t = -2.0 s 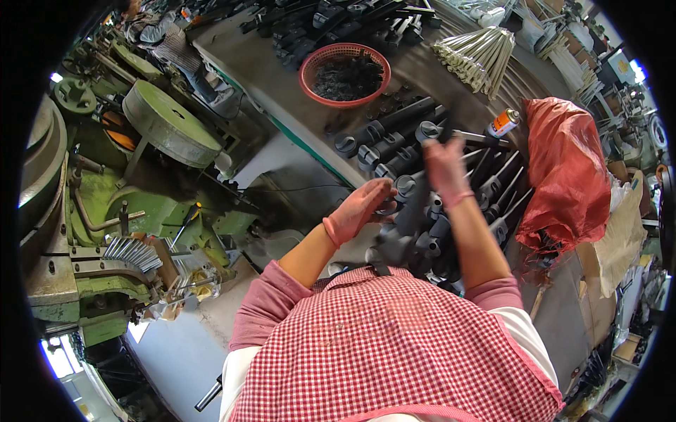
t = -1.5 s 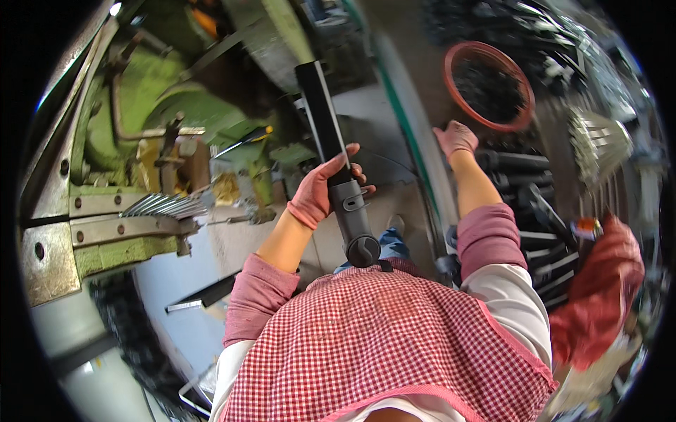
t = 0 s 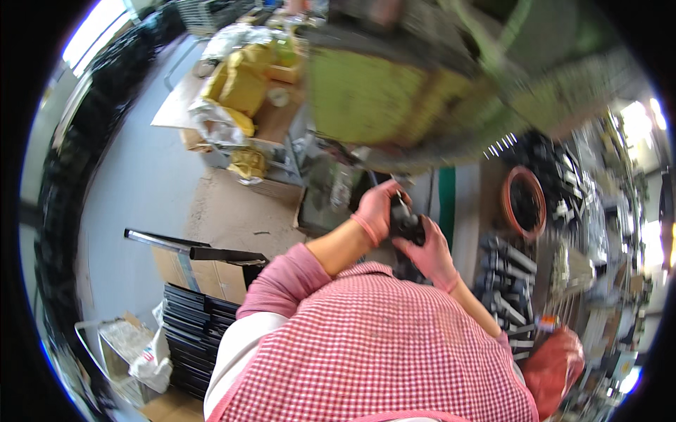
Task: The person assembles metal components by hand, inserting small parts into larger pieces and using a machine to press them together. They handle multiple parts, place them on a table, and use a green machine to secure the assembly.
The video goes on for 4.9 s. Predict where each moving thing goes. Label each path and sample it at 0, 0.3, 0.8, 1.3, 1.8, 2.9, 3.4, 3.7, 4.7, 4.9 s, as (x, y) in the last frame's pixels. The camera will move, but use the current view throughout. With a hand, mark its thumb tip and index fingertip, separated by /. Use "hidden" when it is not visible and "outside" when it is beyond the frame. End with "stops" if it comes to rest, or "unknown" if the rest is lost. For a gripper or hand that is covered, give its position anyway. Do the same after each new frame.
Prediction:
black tube with grey hinge joint: (397, 208) (381, 211) (332, 167) (335, 164) (311, 160) (426, 205) hidden hidden hidden hidden
black tube with grey hinge joint: hidden hidden hidden hidden hidden hidden hidden (521, 313) (492, 192) (474, 216)
left hand: (397, 187)/(403, 191) (371, 189)/(380, 190) (321, 150)/(335, 154) (336, 140)/(340, 143) (321, 158)/(326, 158) (291, 149)/(299, 153) (361, 237)/(359, 241) (403, 233)/(397, 234) (497, 180)/(502, 189) (480, 187)/(481, 205)
right hand: (399, 240)/(418, 217) (381, 237)/(388, 223) (349, 200)/(351, 201) (351, 198)/(358, 201) (338, 206)/(356, 185) (421, 223)/(428, 219) (563, 203)/(574, 205) (535, 309)/(539, 321) (503, 217)/(510, 218) (506, 217)/(504, 212)

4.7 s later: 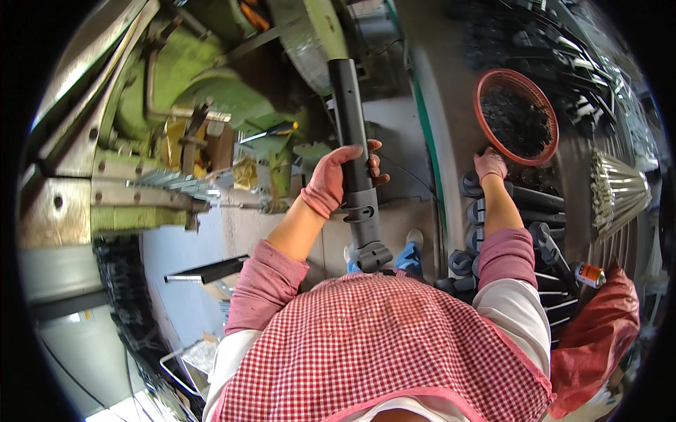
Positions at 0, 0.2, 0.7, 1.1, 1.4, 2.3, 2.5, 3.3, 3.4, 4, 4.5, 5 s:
black tube with grey hinge joint: (355, 164) (350, 200) (322, 213) (288, 222) (256, 229) (221, 212) (223, 216) (222, 206) (222, 199) (412, 184) hidden hidden
black tube with grey hinge joint: (555, 258) (555, 258) (555, 258) (555, 258) (555, 258) (555, 258) (555, 258) (555, 258) (555, 258) (555, 258) (555, 258) (563, 234)
small black plastic clip: hidden (464, 154) (345, 245) (303, 234) (286, 231) (249, 224) (242, 223) hidden hidden hidden hidden hidden
left hand: (353, 146)/(379, 147) (341, 164)/(359, 180) (324, 199)/(335, 199) (285, 197)/(281, 194) (241, 211)/(245, 205) (214, 196)/(220, 193) (220, 203)/(224, 201) (220, 195)/(226, 191) (218, 191)/(222, 186) (248, 239)/(250, 246) (315, 224)/(317, 224) (370, 194)/(373, 195)
right hand: (475, 154)/(489, 151) (456, 161)/(458, 154) (358, 244)/(356, 237) (296, 264)/(308, 242) (248, 244)/(258, 234) (229, 236)/(239, 226) (235, 244)/(241, 225) (240, 237)/(248, 210) (235, 234)/(247, 206) (396, 203)/(405, 193) (537, 142)/(548, 133) (564, 222)/(561, 254)

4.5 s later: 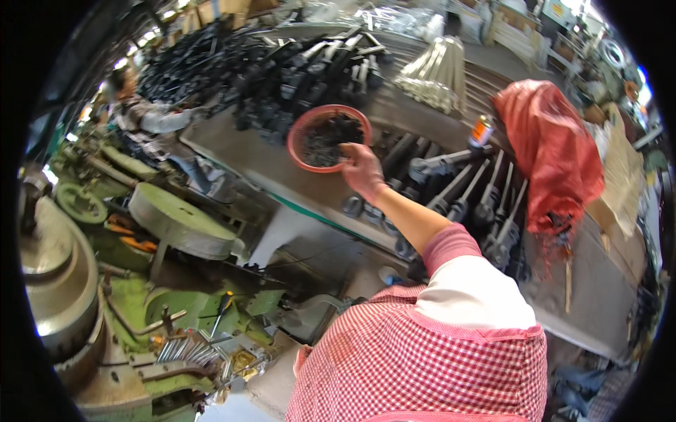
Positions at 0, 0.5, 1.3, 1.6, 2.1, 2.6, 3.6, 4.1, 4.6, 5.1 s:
black tube with grey hinge joint: (446, 161) (445, 165) (309, 238) (291, 253) (304, 278) (284, 284) (277, 301) (272, 316) (284, 329) (274, 348)
small black plastic clip: hidden hidden hidden hidden hidden (368, 187) (313, 324) (306, 325) (315, 335) hidden
left hand: (309, 352)/(311, 351) (314, 301)/(317, 299) (317, 211)/(325, 203) (291, 227)/(305, 221) (301, 264)/(314, 261) (262, 275)/(277, 264) (252, 311)/(270, 311) (261, 324)/(273, 325) (297, 334)/(295, 328) (276, 391)/(269, 387)
right hand: (347, 159)/(346, 145) (436, 157)/(461, 170) (356, 186)/(359, 183) (370, 185)/(375, 187) (366, 189)/(373, 171) (366, 190)/(369, 184) (313, 319)/(314, 319) (325, 354)/(317, 314) (329, 355)/(316, 329) (276, 379)/(276, 373)

